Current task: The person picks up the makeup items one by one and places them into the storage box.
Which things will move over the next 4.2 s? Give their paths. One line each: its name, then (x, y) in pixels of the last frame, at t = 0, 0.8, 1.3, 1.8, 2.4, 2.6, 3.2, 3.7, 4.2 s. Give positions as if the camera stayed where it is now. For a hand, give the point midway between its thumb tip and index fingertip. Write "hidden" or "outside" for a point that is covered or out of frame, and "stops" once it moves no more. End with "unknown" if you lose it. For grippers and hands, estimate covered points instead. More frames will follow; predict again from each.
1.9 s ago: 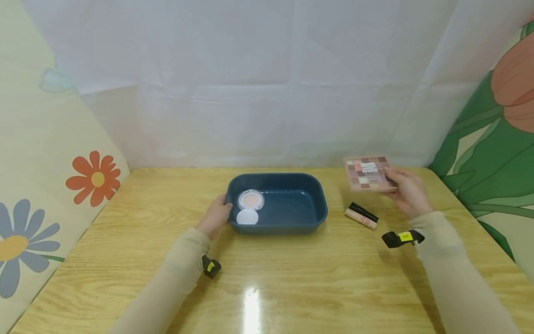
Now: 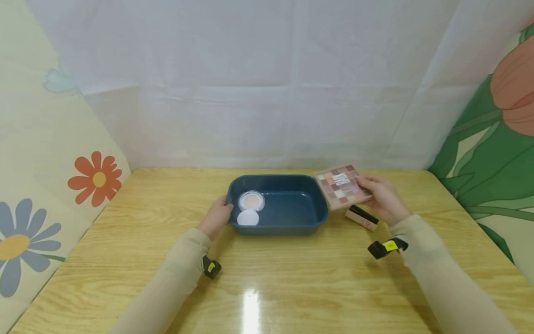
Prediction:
square eyeshadow palette: (343, 186) (328, 190) (320, 191) (317, 193) (309, 194) (308, 195) (300, 197) (295, 201) (292, 205)
right hand: (360, 177) (345, 178) (337, 179) (332, 180) (325, 179) (322, 179) (309, 179) (298, 186) (292, 192)

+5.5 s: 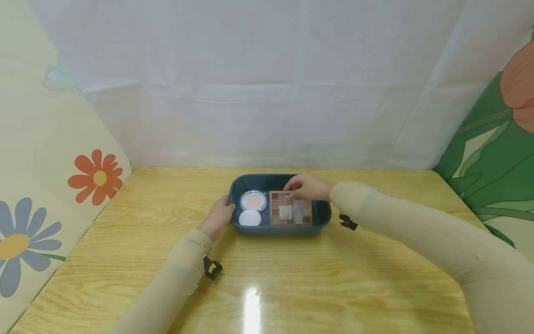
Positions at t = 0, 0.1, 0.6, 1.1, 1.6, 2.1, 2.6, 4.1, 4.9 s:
right hand: (288, 195) (289, 195) (289, 195) (288, 197) (288, 198) (289, 195) (292, 195) (302, 200) (309, 196)

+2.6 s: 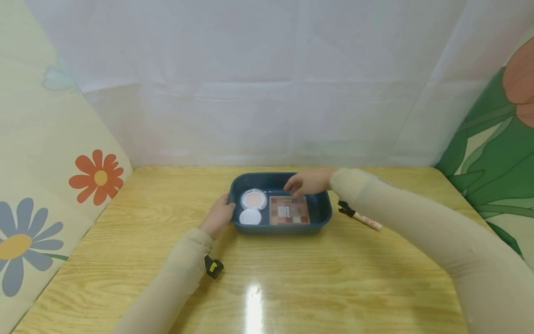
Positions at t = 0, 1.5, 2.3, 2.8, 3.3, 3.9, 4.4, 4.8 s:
right hand: (291, 194) (302, 199) (309, 195) (317, 194) (323, 194) (332, 196) (339, 197) (345, 199)

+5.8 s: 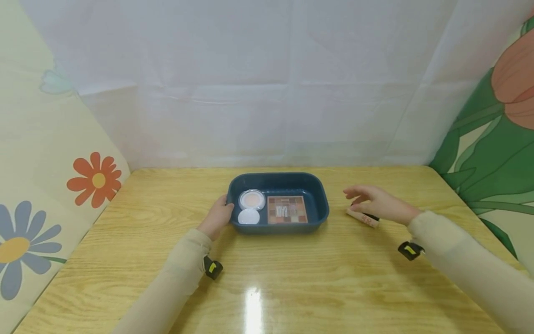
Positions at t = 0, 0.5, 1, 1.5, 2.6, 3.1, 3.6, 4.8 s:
black makeup tube: (370, 215) (370, 215) (370, 215) (370, 215) (365, 210) (366, 210) (368, 208) (370, 201)
right hand: (350, 200) (355, 198) (358, 200) (361, 201) (364, 205) (362, 205) (366, 206) (369, 196)

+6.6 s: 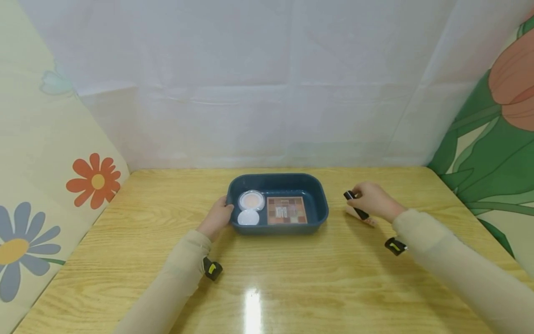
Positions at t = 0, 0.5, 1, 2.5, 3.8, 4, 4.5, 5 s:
black makeup tube: (356, 205) (354, 206) (347, 203) (332, 200) (317, 197) (316, 196) (313, 194) (310, 193)
right hand: (353, 200) (350, 200) (344, 198) (327, 194) (310, 190) (308, 189) (305, 188) (304, 188)

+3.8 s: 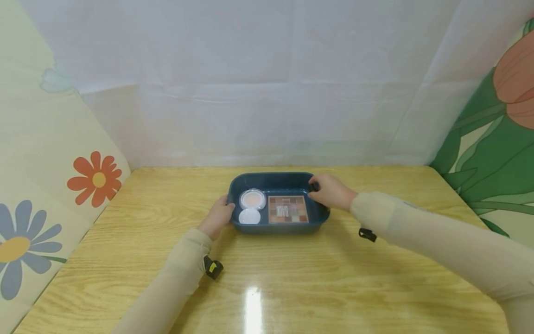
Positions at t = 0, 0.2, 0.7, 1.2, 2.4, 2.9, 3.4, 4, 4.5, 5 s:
black makeup tube: (319, 196) (318, 195) (314, 193) (312, 192) (312, 211) stops
right hand: (311, 189) (310, 188) (307, 187) (305, 187) (306, 202) (307, 204) (308, 205) (311, 197) (322, 189) (332, 187)

